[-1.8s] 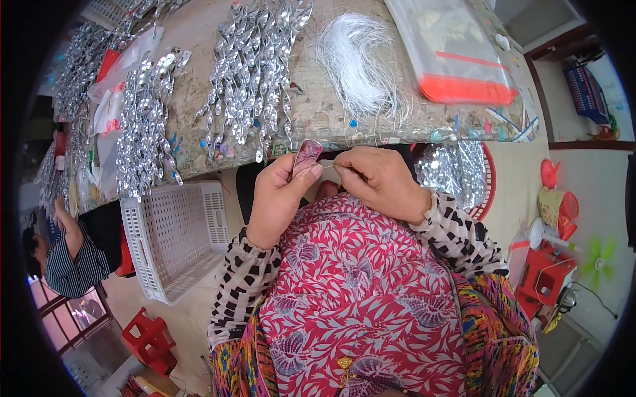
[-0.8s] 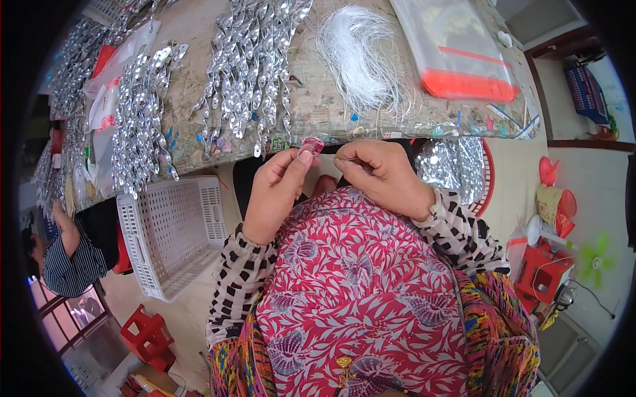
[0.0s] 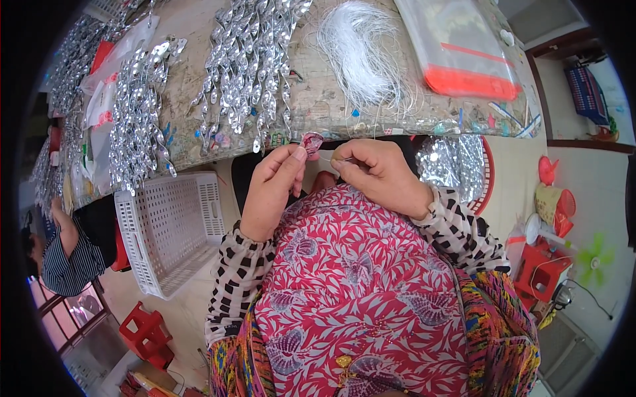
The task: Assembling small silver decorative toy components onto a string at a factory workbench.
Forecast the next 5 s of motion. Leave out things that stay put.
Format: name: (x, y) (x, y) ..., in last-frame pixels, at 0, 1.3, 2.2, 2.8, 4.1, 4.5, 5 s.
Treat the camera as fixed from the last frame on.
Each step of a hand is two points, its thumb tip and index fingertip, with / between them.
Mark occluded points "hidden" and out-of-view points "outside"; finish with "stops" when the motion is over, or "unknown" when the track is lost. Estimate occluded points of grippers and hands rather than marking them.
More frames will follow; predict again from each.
twisted silver strip ornament: (311, 146) (311, 147) (313, 148) (306, 163) (316, 155) stops
thin white string: (330, 160) (329, 149) stops
left hand: (299, 151)/(315, 155) (298, 157)/(308, 153) (300, 158)/(311, 153) (317, 168)/(320, 145) (314, 167)/(316, 144) (316, 169)/(320, 144) (315, 169)/(321, 144)
right hand: (339, 166)/(339, 163) (337, 157)/(337, 157) (337, 156)/(336, 154) (337, 150)/(335, 152) (336, 151)/(330, 154) stops

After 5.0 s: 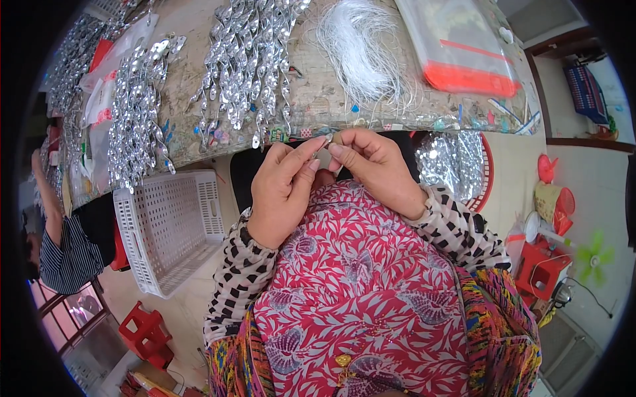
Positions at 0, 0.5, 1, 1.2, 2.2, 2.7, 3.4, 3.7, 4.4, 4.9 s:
twisted silver strip ornament: (316, 153) (315, 154) (242, 207) (243, 205) stops
thin white string: (329, 143) (331, 143) (344, 167) (348, 168) (346, 165) stops
left hand: (314, 164)/(320, 139) (314, 164)/(319, 140) (316, 176)/(331, 149) (317, 180)/(335, 155) (320, 179)/(333, 161) stops
right hand: (335, 149)/(328, 150) (339, 144)/(329, 147) (348, 133)/(334, 144) (343, 145)/(337, 149) (342, 152)/(339, 149) (342, 152)/(340, 154) (340, 155)/(342, 154) (339, 155)/(339, 154) stops

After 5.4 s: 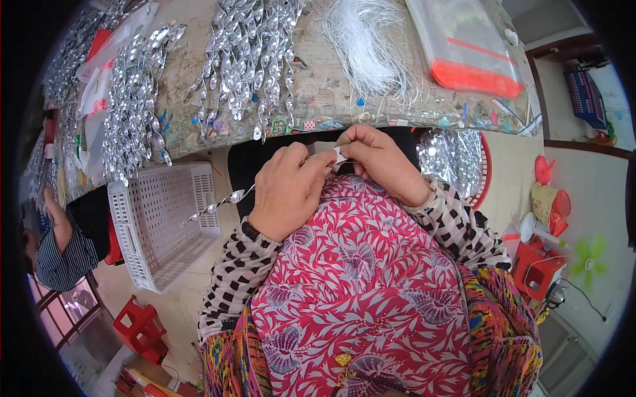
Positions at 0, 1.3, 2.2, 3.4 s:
thin white string: (343, 161) (335, 150) (332, 153) (342, 153)
right hand: (343, 148)/(339, 147) (338, 148)/(337, 144) (345, 155)/(343, 153) (352, 146)/(354, 144)

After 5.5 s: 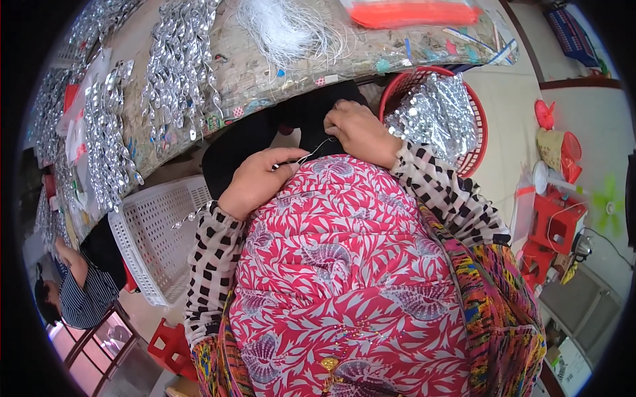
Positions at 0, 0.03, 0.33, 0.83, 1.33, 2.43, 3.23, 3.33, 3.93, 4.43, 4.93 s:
twisted silver strip ornament: (275, 167) (275, 168) (276, 168) (273, 159) (274, 155) (281, 162) (221, 201) (219, 200) (222, 203) (220, 203) (202, 193)
thin white string: (321, 145) (322, 147) (323, 147) (319, 140) (315, 143) (340, 145) (339, 155) (335, 153) (334, 147) (329, 141) (307, 128)
left hand: (294, 167)/(302, 158) (294, 168)/(301, 158) (296, 169)/(303, 158) (295, 157)/(304, 143) (293, 154)/(299, 139) (298, 161)/(305, 148) (299, 161)/(306, 150) (297, 161)/(304, 151) (303, 164)/(310, 153) (300, 162)/(307, 152) (259, 162)/(268, 147)
right hand: (333, 130)/(333, 127) (333, 131)/(332, 127) (335, 129)/(333, 126) (337, 153)/(333, 144) (331, 155)/(331, 151) (380, 142)/(376, 137) (367, 139)/(366, 134) (354, 139)/(352, 135) (340, 134)/(336, 131) (343, 133)/(334, 128) (355, 114)/(344, 108)

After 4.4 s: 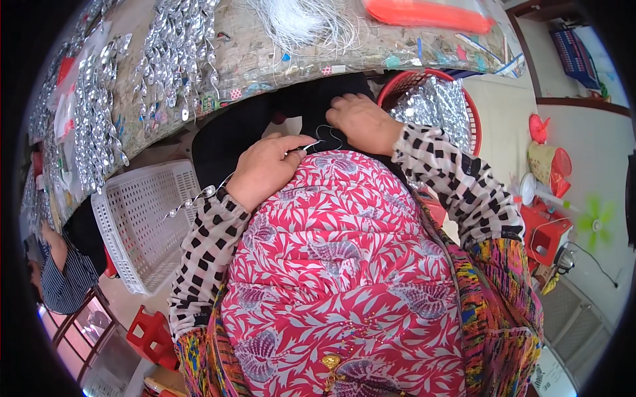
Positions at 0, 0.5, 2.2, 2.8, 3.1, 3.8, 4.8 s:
twisted silver strip ornament: (212, 190) (193, 177) hidden hidden hidden hidden hidden
thin white string: (331, 133) (315, 116) (193, 119) (210, 137) (226, 167) (233, 164) (232, 144)
left hand: (301, 152)/(309, 142) (258, 147)/(269, 133) (195, 140)/(204, 132) (212, 152)/(216, 151) (225, 162)/(229, 160) (232, 164)/(232, 168) (230, 159)/(234, 154)
right hand: (347, 126)/(337, 120) (367, 107)/(358, 100) (237, 153)/(207, 142) (249, 160)/(227, 149) (239, 158)/(230, 140) (243, 180)/(230, 154) (242, 117)/(241, 84)

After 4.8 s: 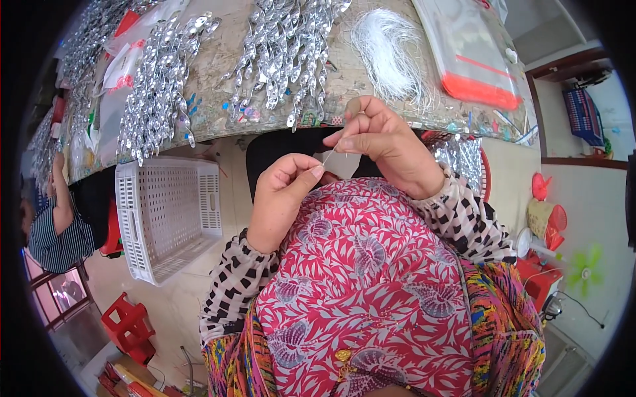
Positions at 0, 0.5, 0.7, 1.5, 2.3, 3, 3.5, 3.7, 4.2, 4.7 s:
thin white string: (329, 157) (351, 155) (358, 152) (366, 135) hidden hidden hidden hidden hidden hidden
left hand: (320, 168)/(324, 165) (318, 183)/(324, 180) (319, 185)/(323, 182) (294, 211)/(299, 211) (135, 76)/(132, 76) (179, 111)/(150, 77) (189, 117)/(169, 90) (243, 163)/(240, 142) (294, 193)/(297, 179) (295, 193)/(298, 177)
right hand: (347, 140)/(350, 115) (392, 115)/(394, 94) (401, 110)/(404, 91) (406, 91)/(409, 81) (381, 163)/(374, 155) (360, 178)/(354, 173) (365, 175)/(360, 172) (381, 170)/(376, 164) (384, 156)/(380, 150) (369, 167)/(364, 161)

